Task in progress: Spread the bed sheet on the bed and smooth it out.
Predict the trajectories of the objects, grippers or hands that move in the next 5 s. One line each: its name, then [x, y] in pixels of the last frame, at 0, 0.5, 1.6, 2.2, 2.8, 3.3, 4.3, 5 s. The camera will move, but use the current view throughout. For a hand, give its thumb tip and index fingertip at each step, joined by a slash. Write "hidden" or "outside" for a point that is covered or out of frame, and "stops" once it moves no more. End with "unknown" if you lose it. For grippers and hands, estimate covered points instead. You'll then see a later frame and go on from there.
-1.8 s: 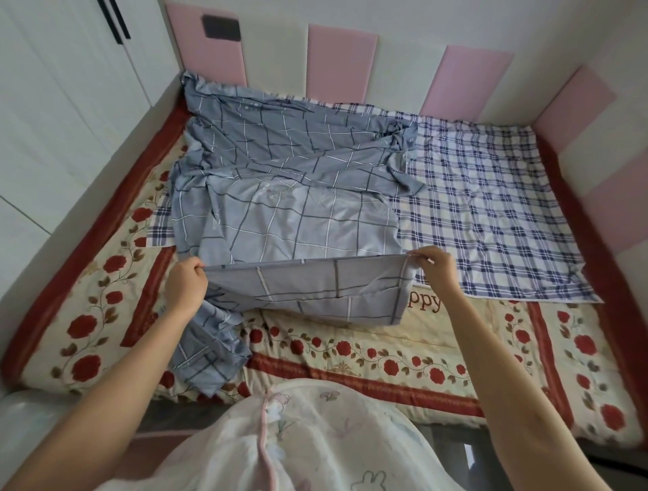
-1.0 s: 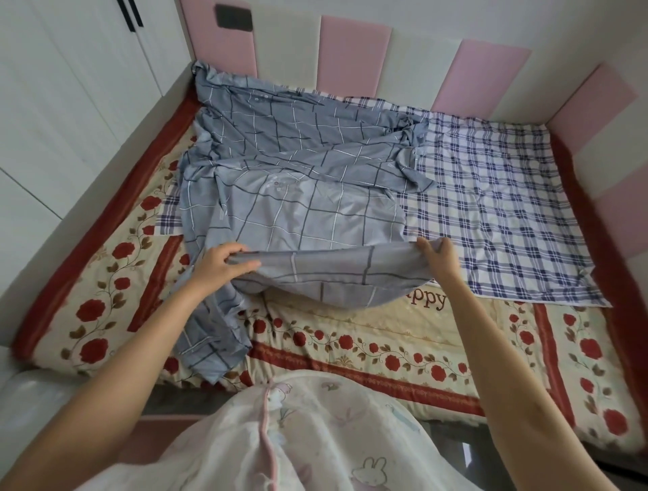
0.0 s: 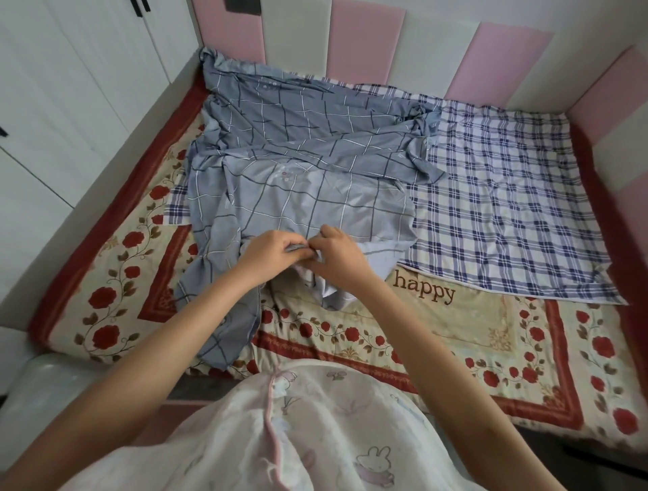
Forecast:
gray-blue grid-patterned bed sheet: [304, 187] [291, 186] [284, 170] [269, 232] [271, 270] [286, 219] [265, 310] [274, 299]
left hand: [312, 251]/[310, 253] [259, 265]/[267, 255] [214, 266]/[201, 269] [144, 355]/[150, 352] [147, 385]/[149, 383] [70, 233]/[92, 227] [102, 434]/[102, 436] [152, 455]/[151, 428]
right hand: [300, 264]/[313, 256] [328, 237]/[343, 246] [389, 238]/[380, 246] [375, 416]/[380, 401] [385, 447]/[387, 450] [478, 281]/[462, 305] [386, 474]/[389, 464] [371, 468]/[383, 461]

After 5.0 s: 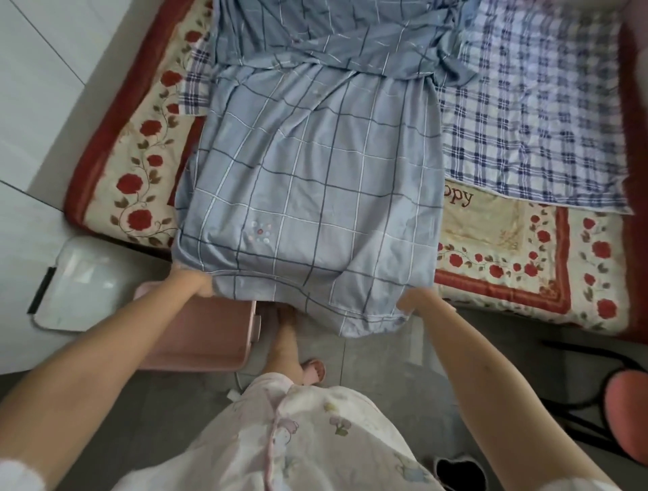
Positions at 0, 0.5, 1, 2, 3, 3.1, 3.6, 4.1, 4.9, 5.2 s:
gray-blue grid-patterned bed sheet: [319, 157] [297, 87] [268, 66] [218, 146] [195, 167] [196, 168] [176, 164] [170, 173] [180, 168] [182, 162]
left hand: [216, 285]/[209, 271] [193, 192]/[197, 192] [173, 152]/[163, 154] [138, 166]/[129, 164] [103, 196]/[100, 201] [101, 198]/[102, 203] [109, 211]/[110, 212] [87, 225]/[99, 229] [102, 204]/[88, 203] [89, 206]/[93, 207]
right hand: [399, 308]/[407, 307] [298, 167]/[303, 168] [252, 115]/[247, 114] [152, 117]/[156, 119] [139, 133]/[154, 114] [139, 129]/[154, 111] [118, 181]/[111, 175] [94, 186]/[110, 168] [128, 153]/[127, 152] [129, 141]/[132, 142]

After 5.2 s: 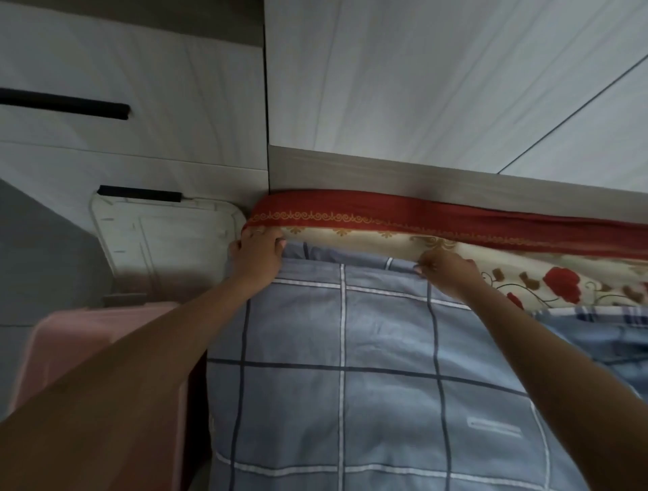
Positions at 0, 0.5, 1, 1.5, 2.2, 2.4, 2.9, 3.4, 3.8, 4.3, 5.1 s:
gray-blue grid-patterned bed sheet: [405, 375] [400, 365] [414, 371] [416, 370] [406, 354] [403, 350] [401, 349] [391, 354] [386, 359] [386, 362] [387, 367]
left hand: [277, 235]/[280, 237] [275, 230]/[278, 236] [276, 233]/[283, 238] [309, 261]/[300, 256] [299, 239]/[291, 251] [295, 233]/[287, 241] [278, 251]/[267, 239] [264, 262]/[269, 249] [276, 288]/[300, 269] [254, 293]/[294, 278] [262, 241]/[260, 238]
right hand: [416, 263]/[416, 264] [429, 230]/[422, 232] [498, 253]/[495, 249] [418, 270]/[418, 264] [439, 245]/[435, 253] [432, 239]/[431, 247] [399, 243]/[419, 243] [399, 242]/[420, 243] [400, 244]/[421, 243] [399, 245]/[421, 243] [399, 243]/[412, 248]

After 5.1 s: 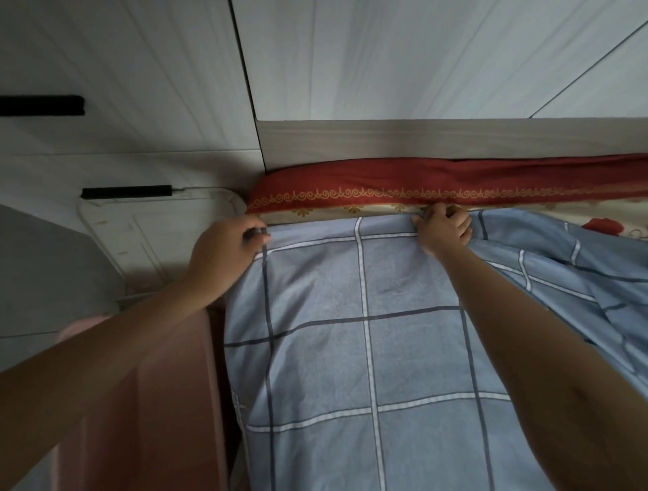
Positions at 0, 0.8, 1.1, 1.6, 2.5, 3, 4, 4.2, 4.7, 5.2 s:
gray-blue grid-patterned bed sheet: [415, 349] [411, 347] [412, 338] [454, 354] outside outside outside outside outside outside
left hand: [265, 232]/[263, 229] [262, 205]/[254, 206] [256, 200]/[254, 206] [350, 277]/[352, 235] outside outside outside outside outside outside
right hand: [415, 212]/[430, 214] [418, 209]/[435, 207] [425, 185]/[440, 189] [363, 333]/[364, 291] outside outside outside outside outside outside

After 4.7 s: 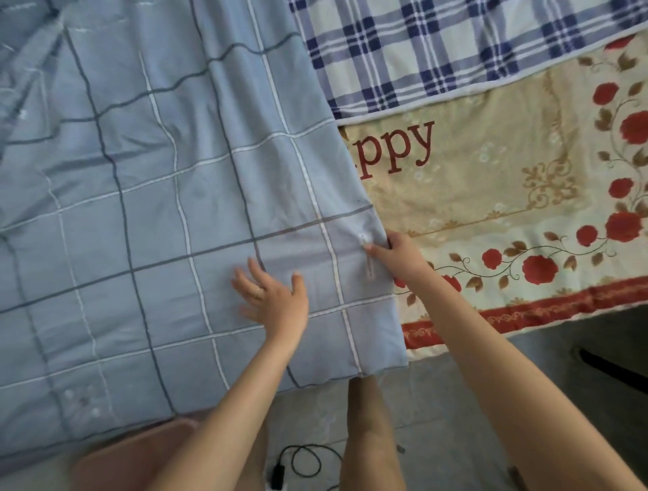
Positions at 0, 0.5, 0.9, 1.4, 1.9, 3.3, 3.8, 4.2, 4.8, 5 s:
gray-blue grid-patterned bed sheet: [177, 218] [182, 233] [208, 242] [199, 244] [166, 227] outside outside outside outside outside
left hand: [294, 275]/[249, 259] [351, 334]/[313, 304] [341, 361]/[346, 337] [365, 401]/[370, 366] [174, 281]/[151, 259] outside outside outside outside outside
right hand: [363, 243]/[367, 246] [369, 249]/[375, 260] [408, 345]/[411, 346] [288, 308]/[265, 287] [230, 289]/[216, 271] outside outside outside outside outside

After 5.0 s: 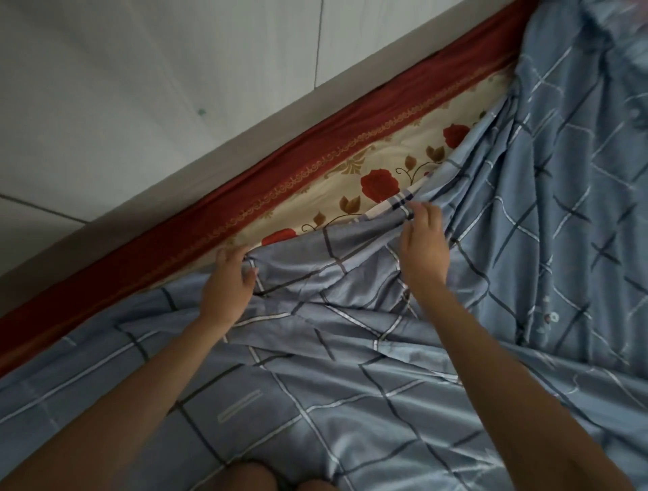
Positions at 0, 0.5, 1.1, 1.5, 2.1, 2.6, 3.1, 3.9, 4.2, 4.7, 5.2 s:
gray-blue grid-patterned bed sheet: [415, 349] [413, 305] [386, 281] [355, 297] [339, 309] [371, 323] [373, 312] [337, 297] [335, 295] [329, 301] [305, 318]
left hand: [253, 264]/[248, 243] [271, 240]/[272, 235] [253, 208]/[245, 190] [173, 286]/[170, 271] [140, 276]/[152, 269] [233, 310]/[236, 301] [222, 250]/[225, 256] [200, 246]/[200, 266] [201, 241]/[198, 256] [208, 241]/[202, 250] [207, 252]/[202, 252]
right hand: [411, 219]/[414, 200] [398, 167]/[393, 171] [354, 175]/[339, 152] [360, 181]/[372, 156] [333, 174]/[343, 155] [391, 343]/[378, 325] [374, 166]/[384, 180] [346, 144]/[361, 153] [349, 146]/[355, 154] [351, 146]/[372, 152] [258, 241]/[277, 189]

